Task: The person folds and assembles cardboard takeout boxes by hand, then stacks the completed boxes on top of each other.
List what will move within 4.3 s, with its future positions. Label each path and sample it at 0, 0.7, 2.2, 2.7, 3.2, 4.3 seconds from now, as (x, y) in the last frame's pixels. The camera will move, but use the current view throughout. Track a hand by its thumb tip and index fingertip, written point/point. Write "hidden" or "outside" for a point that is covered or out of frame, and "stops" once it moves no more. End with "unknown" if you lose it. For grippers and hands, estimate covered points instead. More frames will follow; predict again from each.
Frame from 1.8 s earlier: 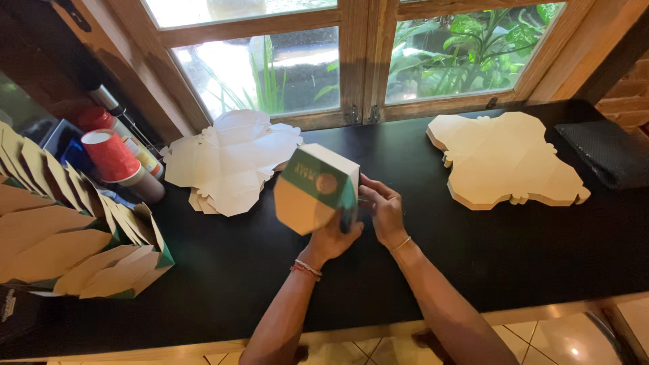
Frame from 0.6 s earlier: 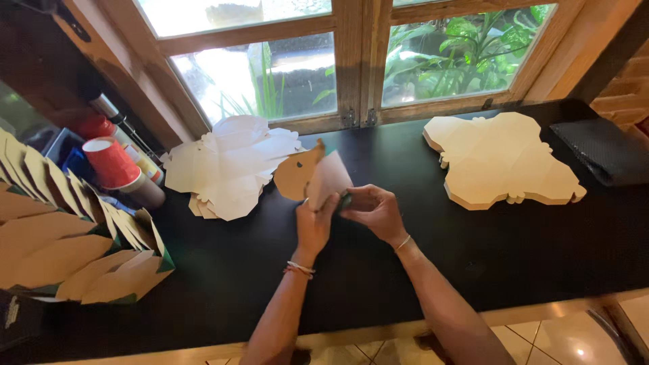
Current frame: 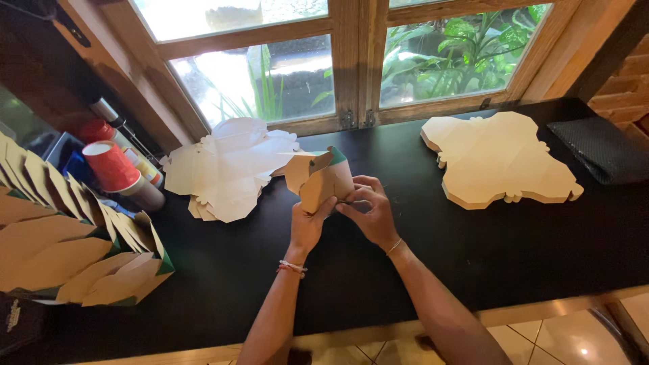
left hand: (332, 199)/(333, 201) (341, 202)/(337, 208) (346, 198)/(342, 205) (337, 195)/(333, 200) stops
right hand: (338, 207)/(348, 202) (345, 200)/(355, 203) (345, 204)/(353, 202) (343, 200)/(348, 201) (341, 203)/(344, 196) (346, 197)/(348, 196)

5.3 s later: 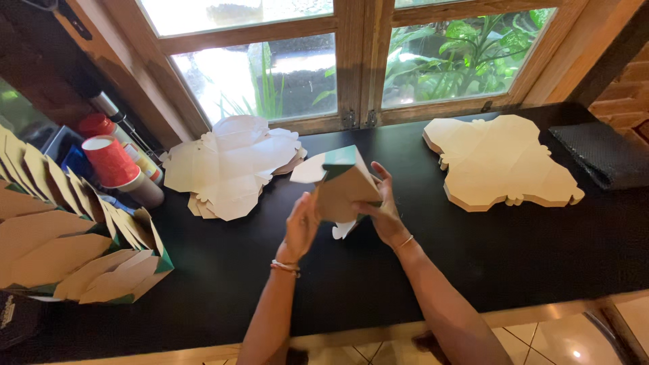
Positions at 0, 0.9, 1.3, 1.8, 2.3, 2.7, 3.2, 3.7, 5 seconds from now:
green and brown cardboard takeout box: (341, 186) (336, 174) (316, 178) (315, 181) (315, 180) (319, 174) (311, 177) (317, 176) (321, 181)
left hand: (308, 190)/(327, 176) (358, 212)/(350, 210) (344, 201)/(339, 201) (343, 197)/(333, 190) (346, 204)/(333, 196) (345, 202)/(333, 198) (332, 197)/(312, 182) (331, 207)/(335, 206) (341, 200)/(342, 197)
right hand: (349, 205)/(375, 164) (362, 183)/(358, 173) (344, 195)/(346, 188) (352, 196)/(351, 189) (349, 194)/(353, 195) (345, 198)/(355, 194) (341, 202)/(353, 187) (352, 197)/(354, 185) (350, 193)/(352, 190)

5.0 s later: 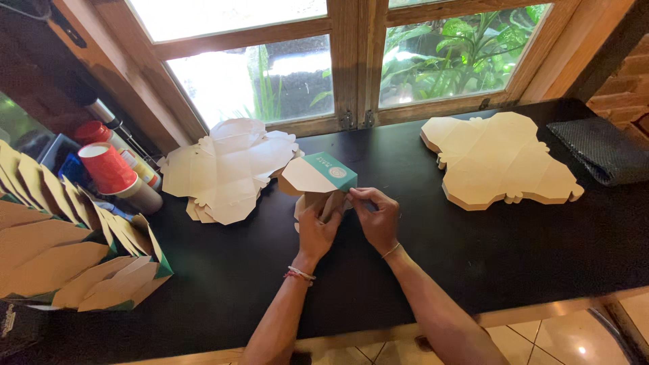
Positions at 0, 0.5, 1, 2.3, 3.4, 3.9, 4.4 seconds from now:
green and brown cardboard takeout box: (319, 182) (321, 182) (315, 196) (319, 181) (341, 193) stops
left hand: (339, 202)/(341, 198) (340, 204)/(338, 214) (350, 204)/(343, 191) (334, 197)/(328, 193) (332, 201)/(340, 198) stops
right hand: (348, 195)/(350, 191) (353, 192)/(353, 191) (350, 194)/(352, 192) (337, 205)/(361, 173) (345, 204)/(381, 166) (345, 203)/(377, 167) (349, 199)/(373, 169)

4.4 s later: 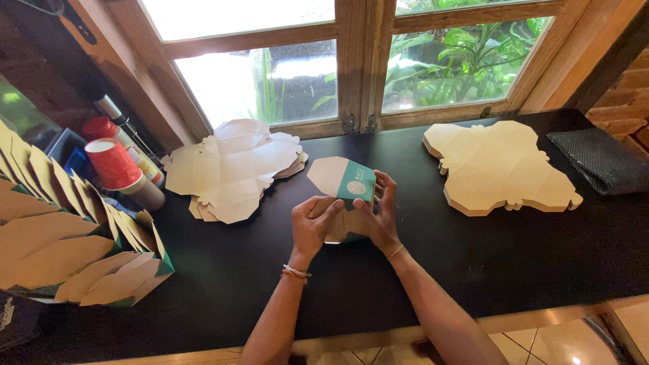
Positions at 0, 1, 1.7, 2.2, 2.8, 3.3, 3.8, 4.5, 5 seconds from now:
green and brown cardboard takeout box: (343, 194) (348, 183) (347, 180) (302, 160) outside outside outside stops
left hand: (345, 203)/(340, 201) (337, 198)/(285, 174) (358, 225)/(301, 181) (326, 208)/(235, 185) unknown
right hand: (353, 201)/(377, 171) (365, 191)/(395, 174) (384, 190)/(370, 178) (367, 195)/(369, 183) (340, 208)/(350, 188) (340, 209)/(350, 189) (339, 211)/(348, 189) (348, 201)/(358, 185) (349, 200)/(353, 188)

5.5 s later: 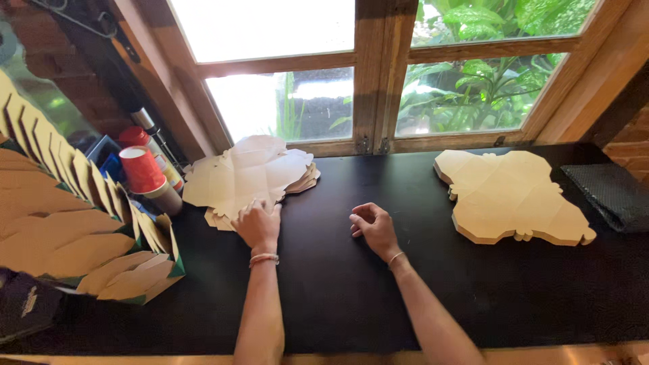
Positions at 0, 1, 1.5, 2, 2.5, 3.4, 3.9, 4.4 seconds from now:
green and brown cardboard box blank: (246, 179) (331, 181) (351, 188) (319, 156) (360, 194) (385, 220) (385, 217) (373, 196)
left hand: (281, 208)/(266, 205) (313, 206)/(319, 205) (313, 210)/(316, 191) (303, 200)/(291, 190) (340, 208)/(341, 206) (349, 219)/(348, 219) (347, 212)/(349, 210) (333, 205)/(338, 203)
right hand: (350, 217)/(351, 213) (361, 207)/(361, 198) (388, 203)/(380, 211) (355, 215)/(369, 190) (351, 213)/(352, 193) (351, 212)/(350, 204) (358, 208)/(354, 206) (366, 207)/(369, 198)

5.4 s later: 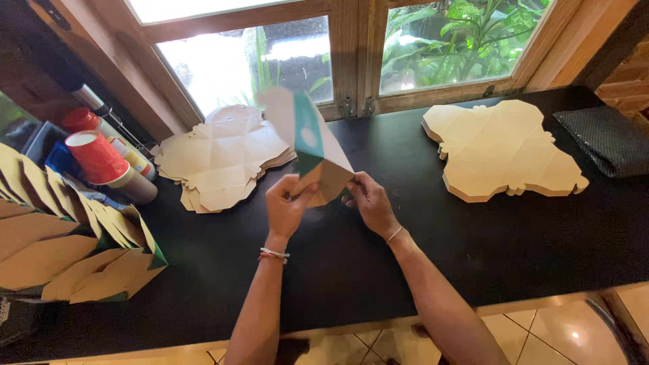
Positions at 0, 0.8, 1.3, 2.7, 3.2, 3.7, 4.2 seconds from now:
green and brown cardboard box blank: (315, 152) (309, 178) (324, 149) (318, 148) (334, 156) stops
left hand: (318, 188)/(307, 178) (348, 222)/(338, 209) (336, 195)/(334, 174) (309, 175)/(305, 175) (330, 195)/(326, 194) stops
right hand: (349, 181)/(347, 182) (357, 188)/(351, 169) (356, 181)/(363, 173) (330, 197)/(330, 189) (341, 194)/(353, 195) stops

